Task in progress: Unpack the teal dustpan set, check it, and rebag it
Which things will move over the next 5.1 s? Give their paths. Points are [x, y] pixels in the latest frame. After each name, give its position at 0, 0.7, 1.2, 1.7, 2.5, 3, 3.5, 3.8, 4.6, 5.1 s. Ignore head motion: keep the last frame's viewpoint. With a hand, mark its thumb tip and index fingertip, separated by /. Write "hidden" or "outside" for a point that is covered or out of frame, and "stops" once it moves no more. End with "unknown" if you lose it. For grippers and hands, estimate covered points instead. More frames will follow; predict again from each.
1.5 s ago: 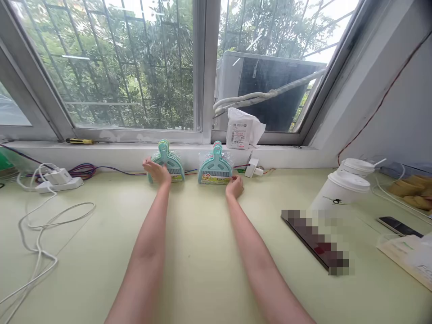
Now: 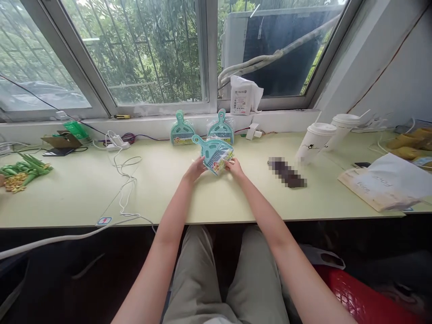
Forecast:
teal dustpan: [215, 153] [224, 156] [216, 157] [221, 166] [204, 162] [207, 170] [228, 169] [235, 168] [234, 168] [226, 169]
small teal hand brush: [215, 154] [225, 156] [217, 157] [222, 165] [243, 163] [247, 168] [234, 167] [236, 168] [234, 169] [227, 171]
colorful label card: [222, 161] [234, 160] [228, 158] [268, 156] stops
clear plastic bag: [213, 152] [179, 158] [169, 160] stops
left hand: [204, 155]/[208, 154] [171, 160]/[165, 158] [205, 153]/[211, 159] [213, 157]/[215, 162] [192, 157]/[195, 163] [196, 160]/[193, 166] [218, 166]/[215, 173] [221, 171]/[222, 168] [213, 168]/[219, 169] [208, 165]/[214, 167]
right hand: [223, 160]/[227, 159] [232, 160]/[236, 157] [225, 159]/[227, 159] [232, 152]/[229, 158] [244, 150]/[241, 155] [241, 164]/[244, 162] [231, 163]/[232, 162] [227, 168]/[228, 166] [225, 170]/[224, 166] [225, 180]/[219, 165]

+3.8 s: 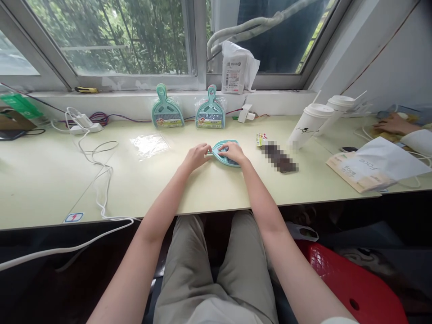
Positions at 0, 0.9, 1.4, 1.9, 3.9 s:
teal dustpan: [226, 153] [225, 154] [216, 155] [211, 153] [191, 143]
small teal hand brush: [227, 153] [225, 155] [217, 157] [210, 156] [192, 143]
left hand: [211, 157]/[212, 154] [202, 153]/[208, 155] [197, 150]/[203, 152] unknown
right hand: [218, 154]/[218, 151] [216, 156]/[214, 152] [215, 167]/[209, 151] [206, 163]/[202, 152] unknown

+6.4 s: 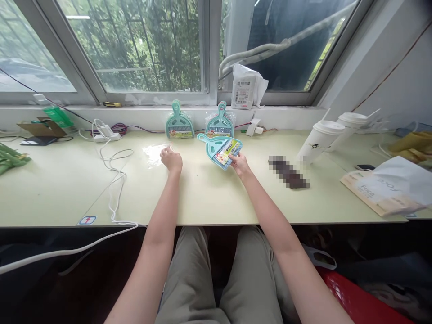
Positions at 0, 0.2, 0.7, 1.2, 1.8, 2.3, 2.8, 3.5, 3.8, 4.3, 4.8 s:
teal dustpan: [221, 150] [217, 153] [224, 155] [220, 157] [220, 154] [218, 147] [222, 142] [218, 149] [219, 149] [220, 149] [211, 155]
small teal hand brush: [222, 150] [218, 153] [224, 155] [221, 156] [220, 154] [219, 147] [223, 143] [218, 149] [220, 149] [220, 149] [211, 154]
colorful label card: [227, 152] [224, 154] [231, 155] [226, 156] [224, 155] [223, 149] [228, 149] [220, 152] [222, 153] [224, 152] [216, 156]
clear plastic bag: [156, 155] [173, 155] [184, 154] [183, 155] [203, 140] [205, 133] [211, 133] [209, 138] [209, 139] [210, 142] [203, 153]
left hand: [177, 154]/[171, 146] [189, 159]/[191, 155] [196, 161]/[199, 158] [195, 162]/[199, 157] [203, 160]/[213, 149] [202, 142]/[204, 143] [219, 151]/[221, 149] [211, 154]/[211, 154] [210, 155]/[215, 151] [213, 157]/[219, 151] [212, 157]/[214, 148]
right hand: [228, 155]/[230, 151] [225, 157]/[227, 152] [232, 157]/[234, 152] [228, 159]/[230, 155] [225, 156]/[227, 151] [224, 151]/[228, 149] [228, 150]/[233, 149] [221, 153]/[228, 149] [222, 153]/[229, 149] [222, 154]/[230, 149] [215, 158]/[221, 151]

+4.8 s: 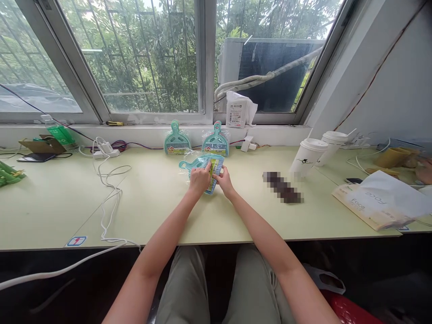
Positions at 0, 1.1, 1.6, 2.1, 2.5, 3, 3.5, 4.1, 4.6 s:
teal dustpan: [207, 171] [218, 159] [219, 158] [217, 159] [208, 163] [216, 168] [221, 164] [216, 157] [214, 160]
small teal hand brush: [208, 170] [219, 160] [220, 158] [217, 160] [208, 163] [216, 168] [221, 164] [216, 158] [214, 161]
colorful label card: [213, 172] [224, 166] [226, 165] [222, 166] [212, 167] [218, 175] [221, 168] [216, 166] [214, 170]
clear plastic bag: [200, 169] [215, 155] [217, 156] [215, 158] [207, 162] [215, 167] [221, 162] [216, 155] [214, 158]
left hand: [208, 173]/[210, 164] [215, 166]/[214, 162] [219, 171]/[224, 167] [211, 172]/[211, 166] [200, 171]/[203, 166] [207, 178]/[211, 174] [213, 177]/[208, 161] [202, 166]/[191, 156] [206, 169]/[201, 165]
right hand: [211, 173]/[217, 166] [225, 165]/[227, 162] [225, 164]/[228, 162] [224, 167]/[224, 166] [230, 169]/[225, 164] [230, 168]/[230, 168] [233, 170]/[234, 166] [228, 165]/[231, 164] [221, 172]/[226, 164]

